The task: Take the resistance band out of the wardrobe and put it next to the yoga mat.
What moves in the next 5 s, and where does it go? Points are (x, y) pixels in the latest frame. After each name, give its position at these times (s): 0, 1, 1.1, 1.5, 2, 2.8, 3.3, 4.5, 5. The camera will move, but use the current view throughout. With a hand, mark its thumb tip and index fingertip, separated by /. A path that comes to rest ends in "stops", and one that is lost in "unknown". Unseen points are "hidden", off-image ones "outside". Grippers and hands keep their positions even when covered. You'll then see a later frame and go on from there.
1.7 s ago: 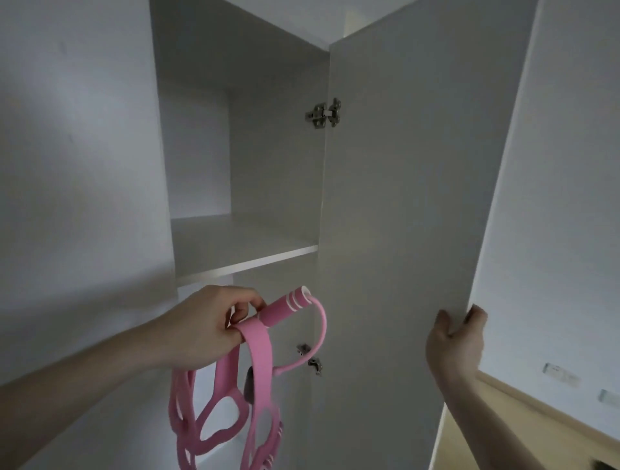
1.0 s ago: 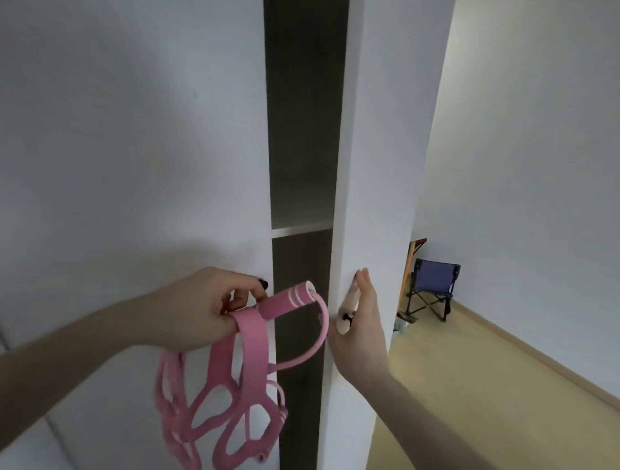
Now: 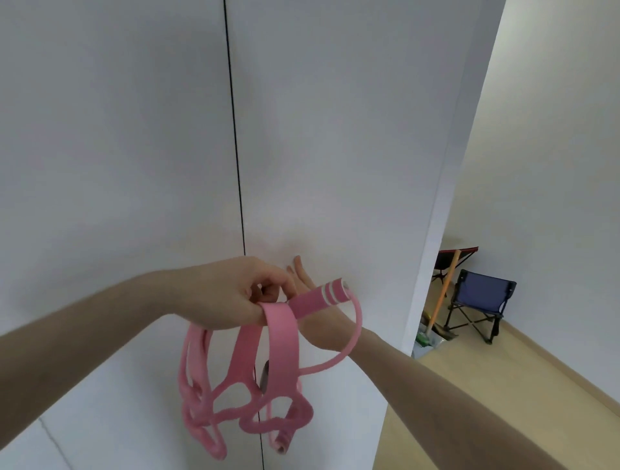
white wardrobe door: (344, 218) outside outside hidden hidden hidden hidden hidden hidden
flat pink resistance band with heart-shaped handles: (198, 383) (606, 389) outside outside outside outside outside hidden hidden
flat pink resistance band with heart-shaped handles: (279, 344) outside outside outside outside outside outside hidden hidden
pink tube resistance band with foam handles: (310, 359) outside outside outside outside outside outside hidden hidden
left hand: (294, 314)/(307, 311) outside outside outside outside outside outside unknown
right hand: (288, 300)/(285, 287) outside outside outside outside outside unknown

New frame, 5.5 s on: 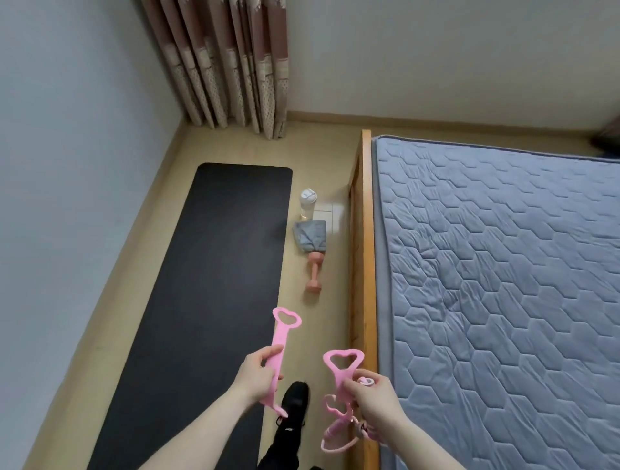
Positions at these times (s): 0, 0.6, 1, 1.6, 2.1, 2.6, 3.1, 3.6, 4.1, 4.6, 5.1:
flat pink resistance band with heart-shaped handles: (277, 357) (294, 333) (295, 324) (290, 349) (288, 364) (287, 372) stops
flat pink resistance band with heart-shaped handles: (342, 386) (328, 340) (324, 328) (324, 337) (319, 347) (318, 352) (324, 369) (323, 378) (313, 367) stops
pink tube resistance band with foam handles: (356, 424) (333, 347) (326, 336) (327, 346) (324, 365) (321, 374) (328, 386) (324, 396) (318, 382) (320, 416) (328, 462)
left hand: (263, 375)/(279, 349) (288, 336)/(299, 319) (296, 329)/(298, 304) (289, 349)/(293, 344) (288, 377)/(289, 374) (291, 405)/(285, 386) (324, 387)/(324, 386) (311, 416)/(314, 415) (303, 397)/(307, 394) (299, 425)/(302, 411) (287, 469)/(288, 462)
right hand: (342, 390)/(338, 390) (326, 333)/(322, 334) (326, 326)/(322, 329) (327, 336)/(320, 335) (320, 347)/(314, 348) (320, 352)/(314, 352) (321, 356)/(321, 358) (325, 353)/(321, 353) (321, 347)/(321, 338) (330, 397)/(324, 382) (335, 448)/(330, 440)

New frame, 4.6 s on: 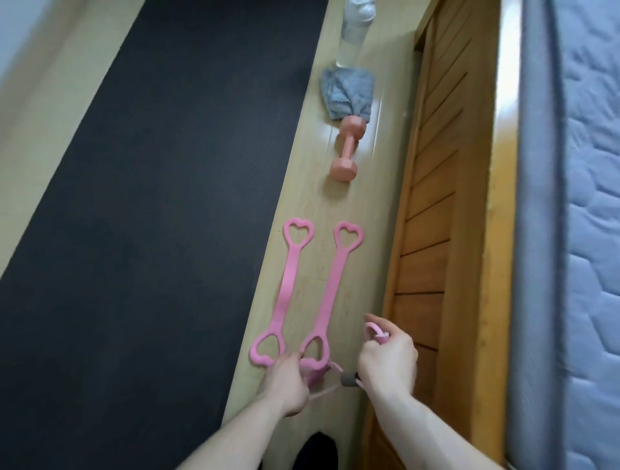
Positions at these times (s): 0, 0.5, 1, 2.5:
pink tube resistance band with foam handles: (350, 377) outside outside outside
left hand: (301, 378)/(307, 355) outside/(278, 456) outside outside
right hand: (373, 346)/(363, 319) outside/(394, 456) outside outside

